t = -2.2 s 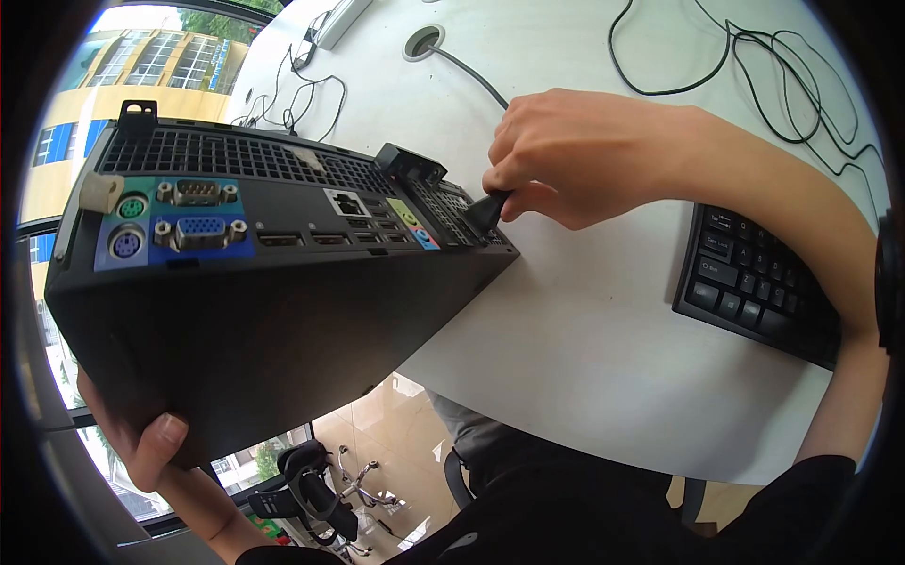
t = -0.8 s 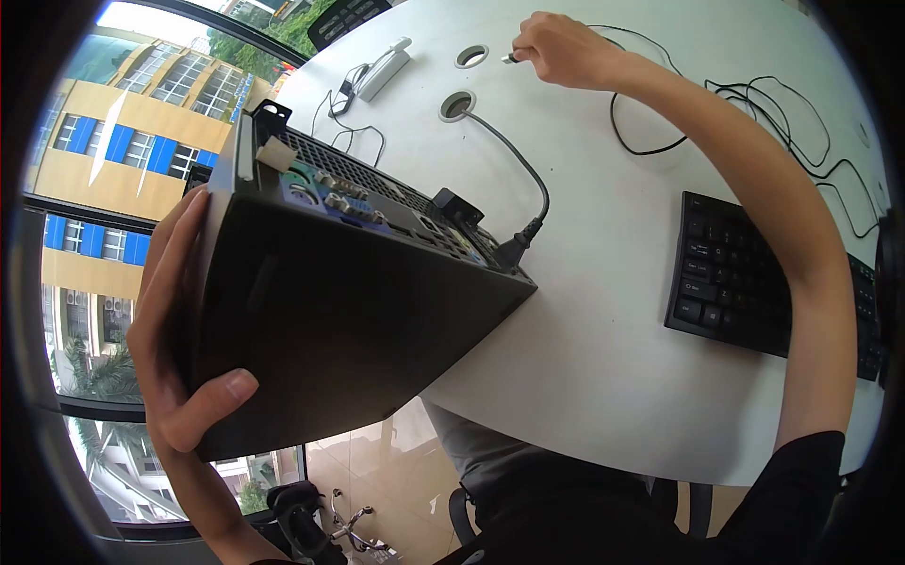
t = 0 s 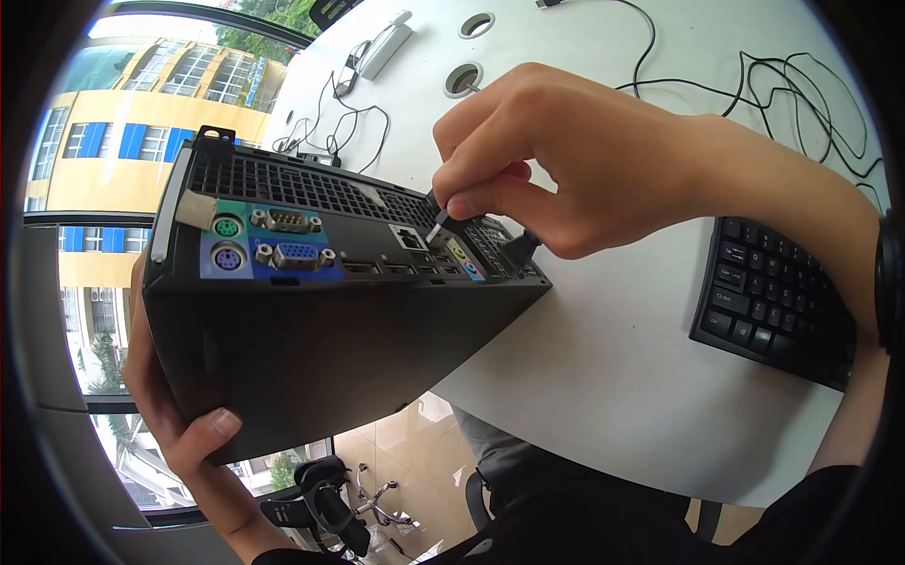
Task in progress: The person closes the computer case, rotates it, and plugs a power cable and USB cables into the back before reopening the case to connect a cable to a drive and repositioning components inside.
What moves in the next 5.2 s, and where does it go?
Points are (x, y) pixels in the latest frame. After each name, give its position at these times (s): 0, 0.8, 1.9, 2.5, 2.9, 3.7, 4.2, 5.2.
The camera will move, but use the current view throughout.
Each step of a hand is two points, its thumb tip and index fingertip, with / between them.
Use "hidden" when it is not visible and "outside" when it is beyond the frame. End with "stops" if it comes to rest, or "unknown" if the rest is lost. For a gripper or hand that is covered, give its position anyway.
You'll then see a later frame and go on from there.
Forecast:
black desktop computer case: (318, 304) (319, 311) (315, 324) (323, 308) (332, 297) (325, 307) stops
thin black USB mouse cable: (665, 82) (659, 75) (639, 76) (613, 78) (441, 221) stops
thick black USB keyboard cable: (651, 35) (651, 35) (651, 35) (651, 35) (651, 35) (663, 55) (490, 217) (473, 226)
left hand: (216, 410)/(155, 266) (204, 430)/(137, 314) (211, 437)/(142, 319) (212, 421)/(159, 292) (225, 434)/(173, 240) (227, 429)/(171, 236) (222, 421)/(171, 244) (221, 414)/(169, 252)
right hand: (490, 195)/(470, 211) (494, 181)/(500, 189) (476, 195)/(477, 207) (461, 214)/(459, 226) (528, 19)/(521, 4) outside (544, 187)/(518, 185) (547, 185)/(516, 200)

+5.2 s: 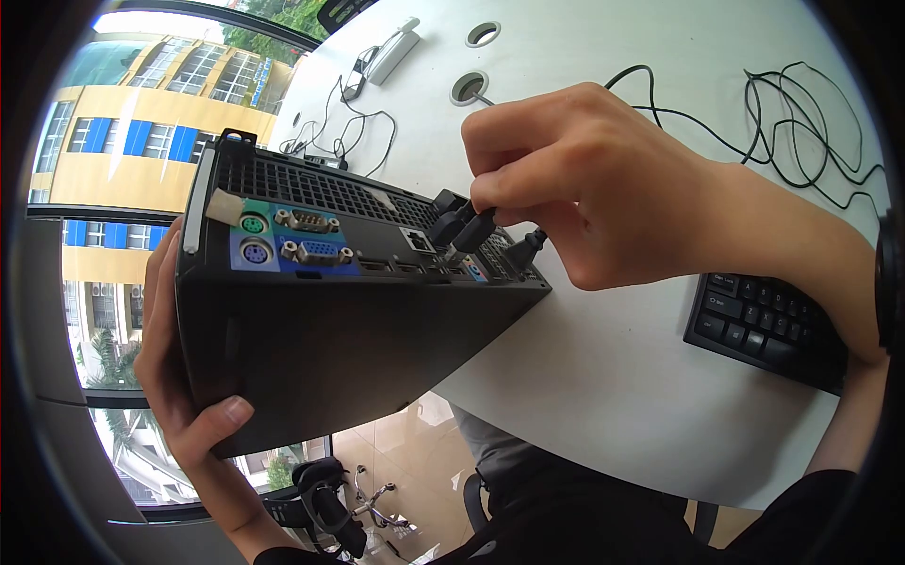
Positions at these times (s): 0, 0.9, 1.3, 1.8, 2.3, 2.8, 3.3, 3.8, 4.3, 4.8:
thick black USB keyboard cable: (477, 230) (497, 231) (502, 214) (478, 237) (478, 237) (472, 238) (468, 236) (467, 237) (472, 243) (477, 238)
right hand: (546, 193)/(517, 206) (535, 218)/(514, 209) (541, 206)/(557, 195) (539, 211)/(534, 222) (561, 202)/(536, 214) (555, 197)/(525, 209) (514, 194)/(496, 214) (509, 190)/(499, 209) (525, 222)/(506, 226) (505, 214)/(503, 214)

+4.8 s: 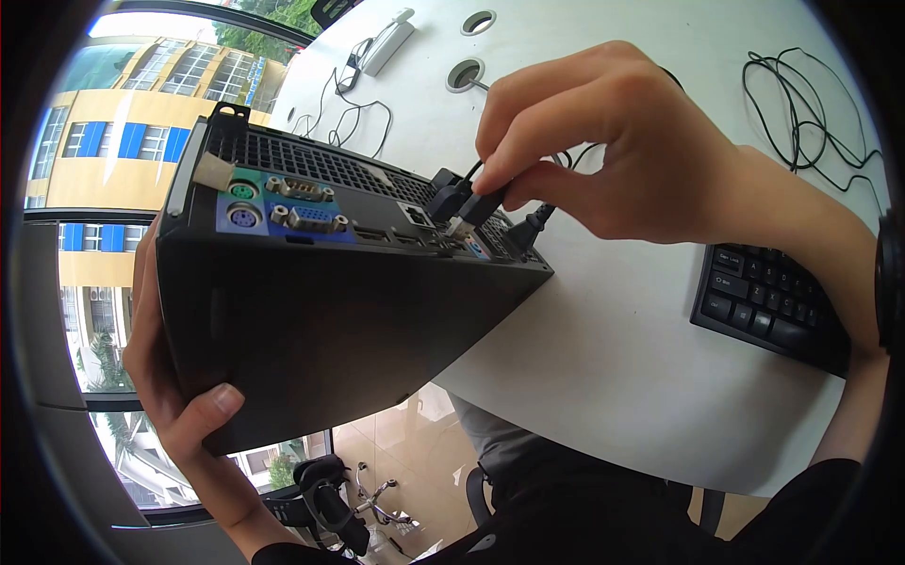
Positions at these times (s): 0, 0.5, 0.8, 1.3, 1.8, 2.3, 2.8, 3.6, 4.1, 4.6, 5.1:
black desktop computer case: (328, 285) (323, 289) (338, 286) (347, 264) (347, 264) (363, 273) (468, 162) (477, 215) (534, 168) (519, 178) (490, 161)
thick black USB keyboard cable: (482, 206) (467, 212) (454, 229) (476, 222) stops
computer case side panel: hidden hidden hidden hidden hidden hidden hidden (397, 225) (471, 164) (500, 156) hidden
left hand: (221, 390)/(175, 236) (220, 391)/(173, 246) (226, 396)/(178, 221) (206, 458)/(107, 380) (322, 443)/(304, 390) (404, 425)/(404, 380) (550, 392)/(427, 348) (363, 338)/(380, 283) (393, 141)/(441, 125) (409, 157)/(452, 145) (417, 221)/(429, 193)
right hand: (508, 188)/(507, 186) (484, 191)/(515, 197) (473, 202)/(516, 209) (593, 211)/(574, 197) (525, 354)/(543, 273) (534, 237)/(539, 178) (562, 81)/(549, 63) (570, 341)/(570, 276) (525, 370)/(543, 320) (545, 364)/(555, 336) (518, 380)/(542, 288)

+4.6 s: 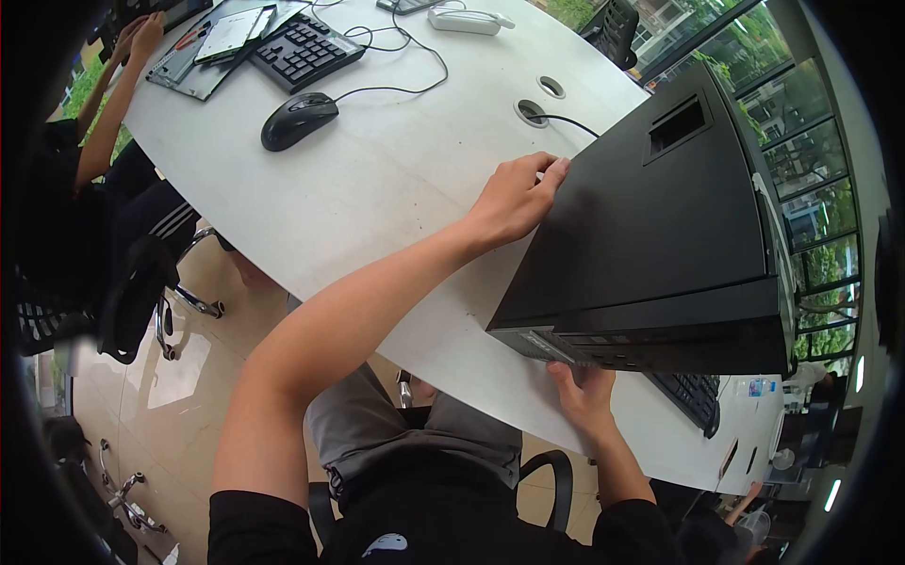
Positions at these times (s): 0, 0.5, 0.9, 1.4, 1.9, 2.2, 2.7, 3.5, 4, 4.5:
black desktop computer case: (658, 247) (561, 198) (610, 208) (582, 205) (543, 204) (538, 204) (538, 202) (610, 214) (622, 224) (570, 204)
thick black USB keyboard cable: (737, 280) (737, 280) (737, 280) (737, 280) (703, 204) (698, 197) (692, 195) (676, 184) (670, 178) (660, 172)
left hand: (564, 159)/(555, 169) (431, 186)/(440, 167) (580, 378)/(543, 300) (546, 384)/(512, 336) (509, 393)/(475, 356) (504, 390)/(476, 365) (505, 394)/(476, 355) (538, 403)/(489, 361) (542, 411)/(491, 371) (519, 397)/(481, 371)
right hand: (545, 365)/(558, 345) (555, 372)/(610, 305) (582, 372)/(625, 323) (638, 365)/(651, 331) (646, 188)/(628, 202) (618, 186)/(626, 202) (616, 170)/(620, 186) (607, 166)/(605, 175) (628, 173)/(625, 187) (601, 165)/(608, 187)

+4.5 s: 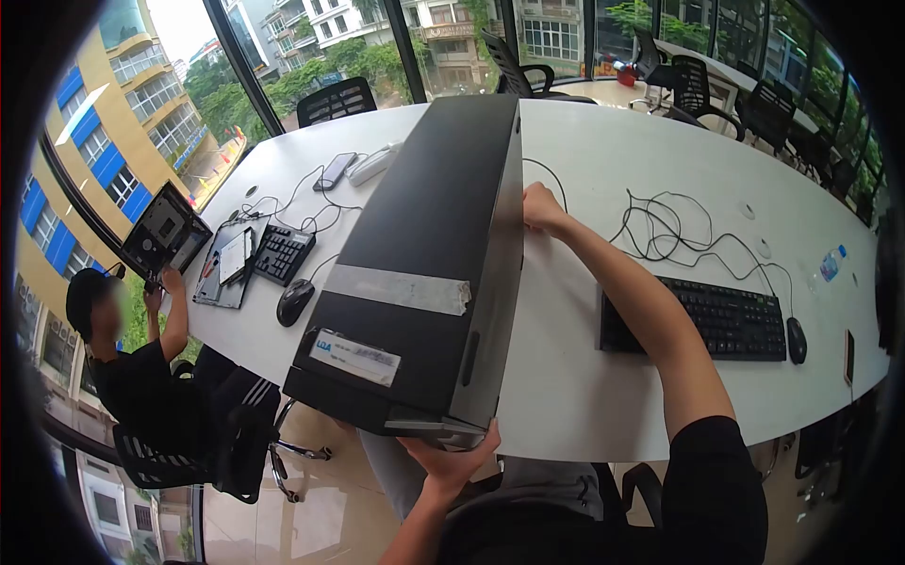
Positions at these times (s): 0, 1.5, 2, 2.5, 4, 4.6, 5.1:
black desktop computer case: (424, 275) (460, 264) (467, 266) (465, 276) (422, 267) (459, 277) (460, 273)
thin black USB mouse cable: (665, 233) (637, 250) stops
computer case side panel: hidden hidden hidden hidden hidden (383, 279) (436, 317)
left hand: (491, 427)/(405, 409) (491, 422)/(400, 400) (488, 423)/(398, 402) (497, 431)/(412, 404) (359, 240)/(364, 217) (354, 147)/(406, 143) (295, 200)/(324, 192)
right hand: (499, 209)/(520, 220) (517, 167)/(520, 182) (498, 168)/(499, 178) (539, 132)/(541, 144) (477, 501)/(504, 340) (495, 444)/(495, 337) (508, 431)/(558, 299)

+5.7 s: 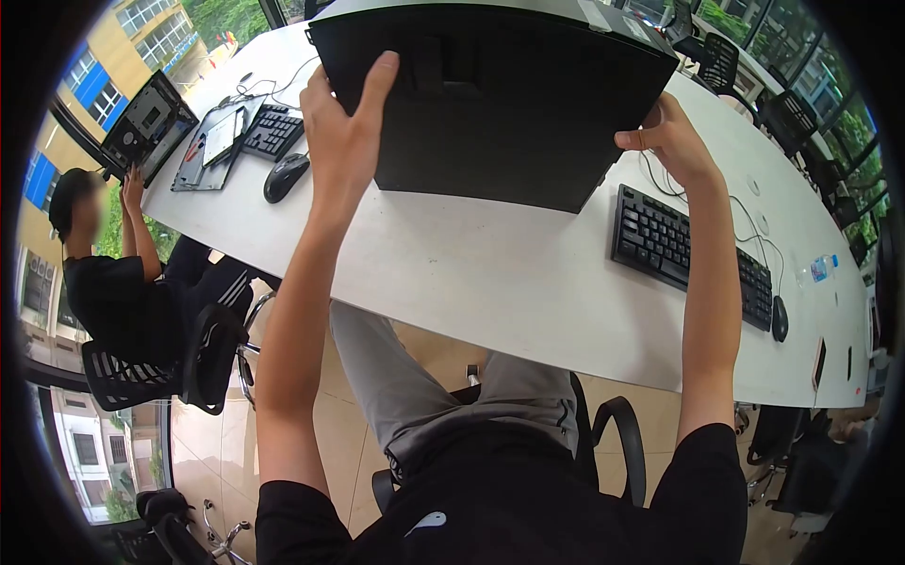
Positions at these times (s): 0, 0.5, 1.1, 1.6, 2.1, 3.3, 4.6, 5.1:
computer case side panel: (488, 113) (494, 102) (484, 125) (465, 217) (469, 283) (478, 284) stops
black Lexar SSD: hidden hidden hidden (438, 144) (438, 144) (447, 145) (419, 259) (321, 231)
black SATA data cable: hidden hidden hidden (432, 175) (432, 175) (432, 175) (435, 220) (480, 188)
left hand: (390, 60)/(341, 65) (455, 72)/(308, 47) (442, 118)/(283, 90) (400, 223)/(244, 194) (409, 355)/(306, 341) (439, 174)/(449, 157) (391, 276)/(422, 251) (312, 248)/(319, 225)
right hand: (614, 138)/(612, 94) (615, 118)/(616, 76) (658, 101)/(659, 60) (658, 246)/(663, 227) (589, 377)/(591, 367) (526, 244)/(524, 217) (474, 275)/(463, 237) (531, 190)/(522, 181)

